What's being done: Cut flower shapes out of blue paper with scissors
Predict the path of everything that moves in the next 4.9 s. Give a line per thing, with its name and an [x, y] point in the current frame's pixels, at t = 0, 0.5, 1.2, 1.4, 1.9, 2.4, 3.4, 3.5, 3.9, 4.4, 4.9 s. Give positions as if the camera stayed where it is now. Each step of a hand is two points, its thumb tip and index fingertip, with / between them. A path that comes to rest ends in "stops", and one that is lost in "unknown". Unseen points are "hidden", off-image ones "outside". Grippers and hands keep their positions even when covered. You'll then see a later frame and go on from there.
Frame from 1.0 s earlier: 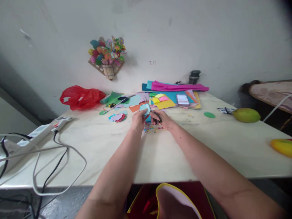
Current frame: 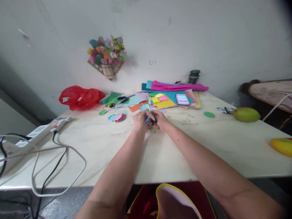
black-handled scissors: [152, 115] [152, 115] [157, 112] [158, 110] [156, 110] [154, 114] stops
right hand: [145, 113]/[148, 115] [143, 114]/[147, 115] [149, 113]/[153, 112] [150, 112]/[154, 110] [150, 111]/[153, 113] [148, 114]/[151, 117] stops

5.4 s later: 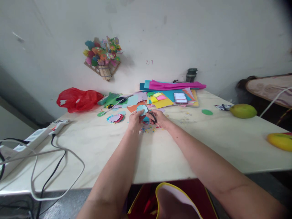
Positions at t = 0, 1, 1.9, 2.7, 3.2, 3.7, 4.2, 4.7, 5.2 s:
light blue paper flower: [142, 109] [150, 117] [150, 116] [141, 110] stops
black-handled scissors: [151, 114] [156, 109] [156, 108] [155, 113] [155, 115] stops
left hand: [144, 110]/[142, 110] [152, 118]/[150, 118] [152, 116]/[150, 117] [143, 109]/[141, 110] stops
right hand: [143, 115]/[148, 116] [151, 113]/[153, 109] [152, 114]/[153, 108] [149, 114]/[153, 118] [148, 117]/[153, 119] stops

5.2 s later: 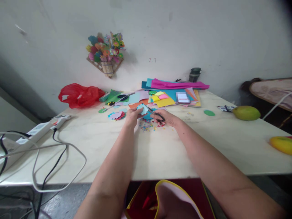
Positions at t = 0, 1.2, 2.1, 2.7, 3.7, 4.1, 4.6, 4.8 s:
left hand: [145, 108]/[143, 109] [145, 108]/[139, 101] unknown

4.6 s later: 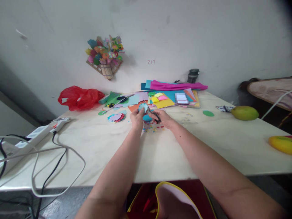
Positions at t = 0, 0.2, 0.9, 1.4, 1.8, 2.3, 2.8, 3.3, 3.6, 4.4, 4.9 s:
light blue paper flower: [143, 108] [144, 108] [144, 108] [144, 108] [143, 108] [143, 108] [146, 110] [151, 115] [151, 116] [149, 113] [144, 110]
black-handled scissors: [152, 113] [152, 113] [151, 113] [151, 114] [151, 113] [152, 113] [158, 109] [160, 107] [158, 108] [157, 108] [156, 110]
left hand: [145, 107]/[143, 111] [145, 108]/[144, 112] [146, 107]/[145, 113] [145, 107]/[144, 112] [144, 107]/[143, 114] [143, 108]/[142, 114] [148, 109]/[146, 112] [154, 114]/[151, 117] [155, 116]/[152, 118] [151, 113]/[147, 115] [147, 108]/[142, 112]
right hand: [147, 115]/[151, 117] [146, 114]/[150, 116] [145, 113]/[149, 116] [144, 114]/[148, 115] [144, 115]/[149, 116] [145, 115]/[148, 115] [151, 110]/[154, 110] [153, 109]/[156, 107] [154, 113]/[156, 109] [153, 112]/[154, 108] [149, 114]/[152, 111]

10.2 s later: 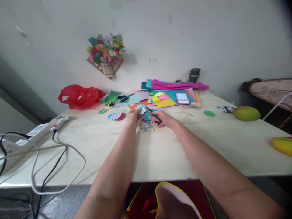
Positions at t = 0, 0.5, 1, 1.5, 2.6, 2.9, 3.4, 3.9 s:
light blue paper flower: [141, 109] [141, 109] [143, 108] [144, 109] [145, 109] [146, 110] [150, 114] [151, 116]
black-handled scissors: [152, 113] [152, 112] [153, 113] [155, 113] [154, 113] [156, 112] [158, 107] [157, 107]
left hand: [142, 107]/[141, 109] [142, 106]/[140, 108] [144, 107]/[140, 109] [146, 109]/[143, 110] [147, 109]/[143, 112] [146, 110]/[144, 111] [151, 115]/[149, 115] [152, 116]/[148, 118]
right hand: [147, 119]/[150, 119] [147, 118]/[151, 118] [148, 116]/[151, 116] [148, 115]/[151, 116] [147, 116]/[150, 115] [147, 115]/[151, 113] [152, 111]/[155, 108] [153, 114]/[154, 109]

